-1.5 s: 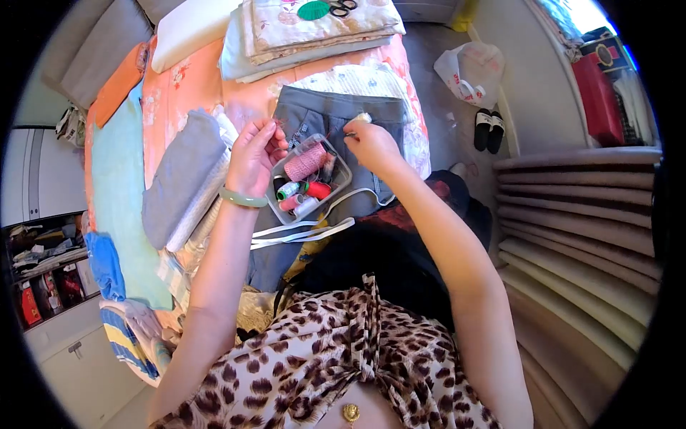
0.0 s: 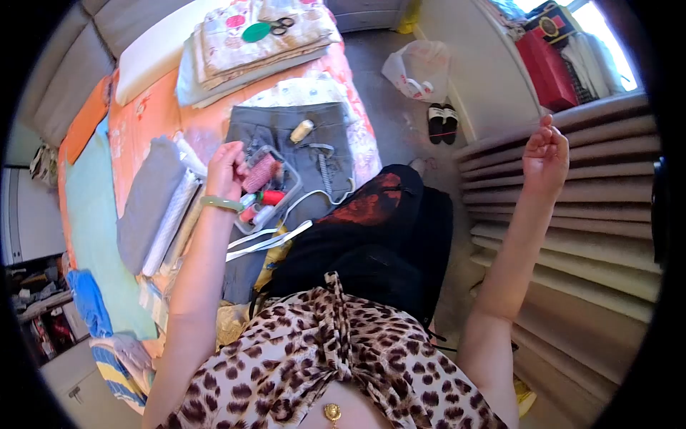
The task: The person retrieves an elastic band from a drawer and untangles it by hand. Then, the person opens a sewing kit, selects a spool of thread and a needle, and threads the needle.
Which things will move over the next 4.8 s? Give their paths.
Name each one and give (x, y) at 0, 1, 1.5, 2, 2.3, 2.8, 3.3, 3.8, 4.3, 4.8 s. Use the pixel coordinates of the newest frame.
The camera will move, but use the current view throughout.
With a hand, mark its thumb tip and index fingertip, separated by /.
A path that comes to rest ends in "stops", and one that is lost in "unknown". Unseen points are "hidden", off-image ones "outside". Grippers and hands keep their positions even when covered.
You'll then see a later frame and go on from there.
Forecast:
red thread spool: (272, 197) (272, 197) (272, 197) (272, 197) (272, 197) (272, 197) (273, 197) (231, 191) (360, 148) (420, 215)
left hand: (239, 143)/(239, 145) (441, 163)/(446, 169) (324, 210)/(328, 215) (319, 217)/(322, 219) (316, 226)/(317, 231) (294, 228)/(299, 219) (265, 204)/(267, 196) (232, 207)/(223, 188) (360, 156)/(364, 144) (418, 216)/(427, 207)
right hand: (555, 131)/(552, 123) (541, 119)/(532, 108) (518, 134)/(511, 128) (499, 137)/(495, 134) (496, 145)/(492, 144) (519, 161)/(515, 154) (536, 171)/(532, 166) (555, 177)/(548, 163) (628, 214)/(621, 202) (605, 140)/(593, 119)

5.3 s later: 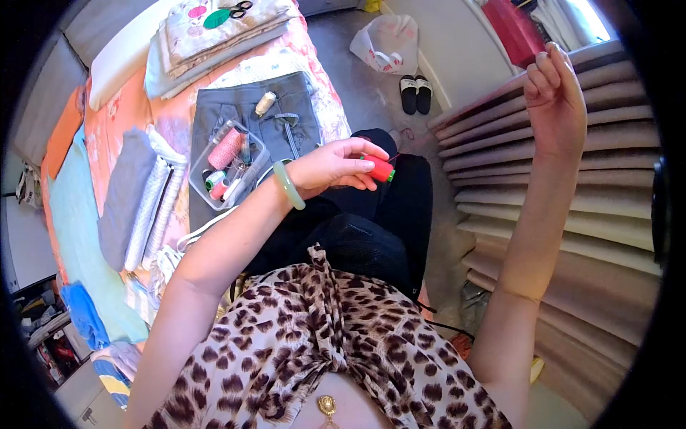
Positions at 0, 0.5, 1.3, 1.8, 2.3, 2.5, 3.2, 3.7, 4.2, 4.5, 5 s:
red thread spool: (377, 168) (371, 172) (320, 90) (324, 88) (359, 180) (325, 130) (337, 162) (330, 158) (333, 164) (300, 147) (179, 116)
left hand: (375, 163)/(387, 159) (367, 167)/(380, 161) (318, 99)/(317, 87) (315, 94)/(312, 89) (342, 189)/(349, 167) (321, 131)/(318, 128) (332, 161)/(334, 150) (328, 159)/(325, 146) (331, 165)/(328, 152) (296, 148)/(294, 137) (177, 116)/(171, 115)
right hand: (560, 61)/(547, 45) (557, 65)/(543, 51) (400, 170)/(401, 168) (406, 129)/(402, 131) (380, 106)/(380, 107) (351, 142)/(351, 142) (351, 167)/(351, 156) (349, 170)/(346, 160) (343, 166)/(342, 160) (330, 149)/(328, 142) (338, 161)/(333, 160)

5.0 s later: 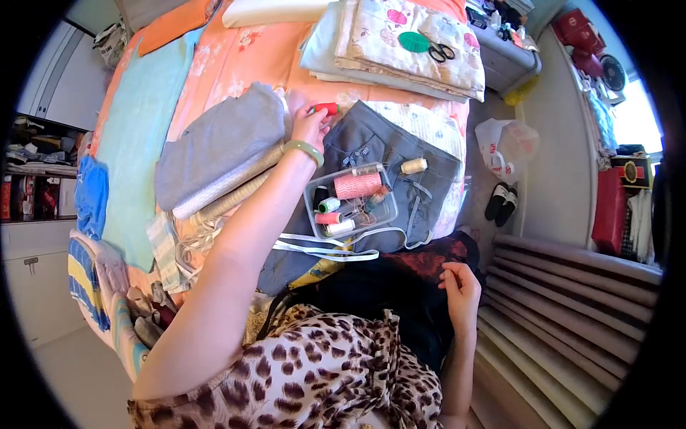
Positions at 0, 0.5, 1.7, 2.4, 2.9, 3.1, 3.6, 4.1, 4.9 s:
small blue needle case: hidden hidden (450, 206) (497, 129) (491, 72) (453, 116) (129, 44) (157, 79) (157, 79)
left hand: (324, 109)/(316, 102) (330, 123)/(321, 114) (457, 219)/(453, 217) (429, 134)/(445, 130) (441, 123)/(454, 115) (445, 127)/(458, 120) (459, 221)/(470, 205) (341, 192)/(349, 183) (359, 201)/(366, 189)
right hand: (448, 272)/(445, 268) (449, 255)/(447, 249) (475, 222)/(468, 214) (506, 121)/(501, 122) (492, 61)/(483, 56) (468, 87)/(462, 96) (164, 218)/(168, 222) (514, 241)/(509, 232) (418, 211)/(414, 200)

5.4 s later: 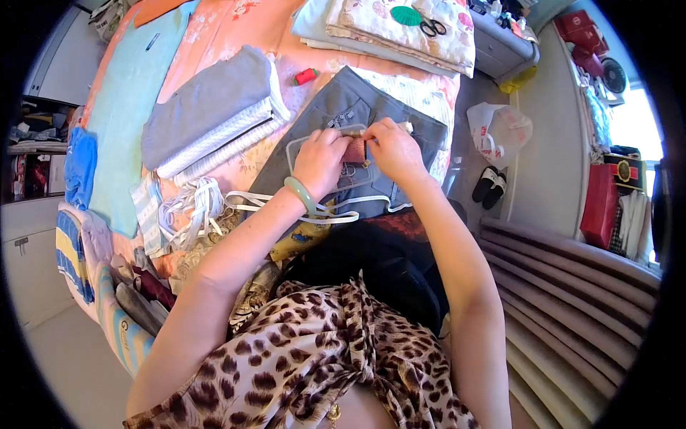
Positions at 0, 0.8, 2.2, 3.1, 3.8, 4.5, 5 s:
large pink thread spool: (353, 150) (348, 142) (324, 110) (306, 100) (313, 77) (317, 96) (317, 96)
sewing needle: hidden (412, 155) (412, 146) hidden (391, 176) (410, 187) (396, 197)
left hand: (338, 157)/(348, 143) (350, 161)/(345, 134) (328, 106)/(317, 87) (275, 88)/(296, 81) (294, 57)/(304, 65) (337, 135)/(340, 118) (390, 192)/(394, 192)
right hand: (373, 141)/(371, 136) (425, 164)/(421, 156) (425, 157)/(419, 161) (385, 189)/(380, 191) (412, 190)/(398, 184) (427, 192)/(413, 185) (401, 217)/(395, 203)

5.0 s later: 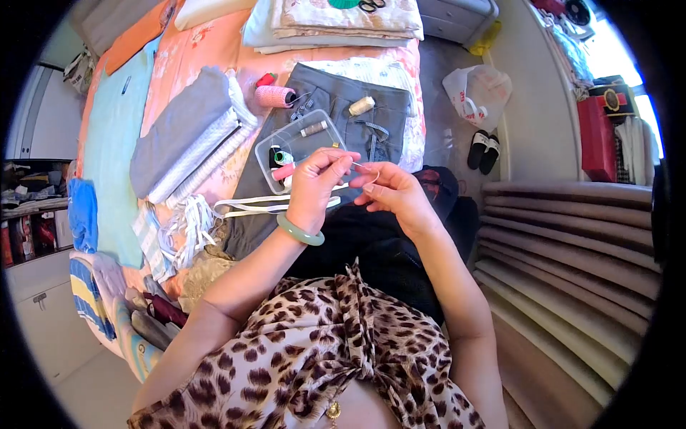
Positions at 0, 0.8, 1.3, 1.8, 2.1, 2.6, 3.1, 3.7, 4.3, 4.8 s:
sewing needle: (358, 165) (381, 173) (388, 172) (394, 172) (399, 171) (382, 166) (386, 170) (395, 177) hidden hidden
left hand: (349, 160)/(354, 160) (371, 175)/(375, 172) (368, 151)/(374, 153) (385, 159)/(396, 161) (386, 167)/(396, 167) (368, 164)/(373, 169) (377, 171)/(380, 178) (390, 181)/(390, 186) (397, 186)/(396, 192) (348, 166)/(347, 171)
right hand: (369, 183)/(360, 172) (396, 186)/(400, 180) (501, 184)/(503, 182) (431, 184)/(437, 169) (406, 176)/(410, 173) (395, 165)/(394, 154) (395, 163)/(389, 164) (403, 170)/(397, 172) (408, 176)/(402, 177) (427, 161)/(420, 160)

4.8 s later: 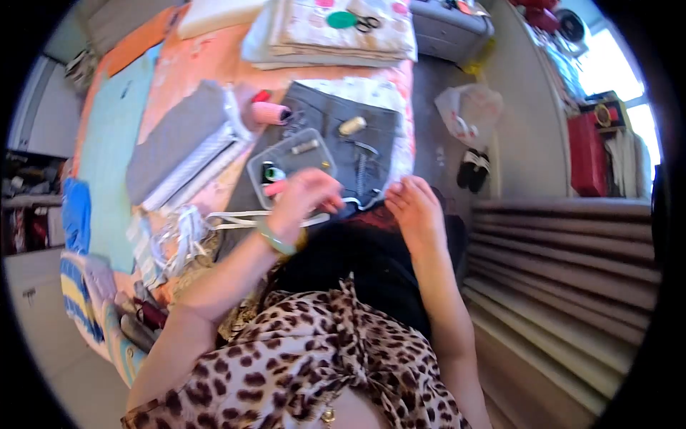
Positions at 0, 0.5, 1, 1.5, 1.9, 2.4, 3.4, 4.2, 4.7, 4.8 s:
large pink thread spool: (270, 114) (277, 115) (282, 112) (300, 145) (282, 148) (254, 95) (258, 107) stops
small pink thread spool: (274, 189) (274, 189) (274, 189) (274, 189) (274, 189) (274, 189) hidden (288, 156) stops
white thread spool: (287, 195) (287, 195) (287, 195) (287, 195) (287, 195) (287, 195) (288, 193) (301, 151) stops
left hand: (336, 186)/(336, 190) (271, 127)/(285, 102) (282, 126)/(292, 99) (312, 156)/(330, 121) (299, 157)/(316, 115) (271, 89)/(259, 78) (279, 187)/(298, 178) (275, 200)/(278, 200) (273, 193)/(276, 194) (271, 187)/(277, 188)
right hand: (413, 182)/(406, 180) (395, 175)/(391, 176) (378, 134)/(373, 139) (345, 148)/(345, 152) (405, 113)/(393, 112) (387, 106)/(381, 107) (359, 120)/(355, 126) (356, 129)/(353, 135) stops

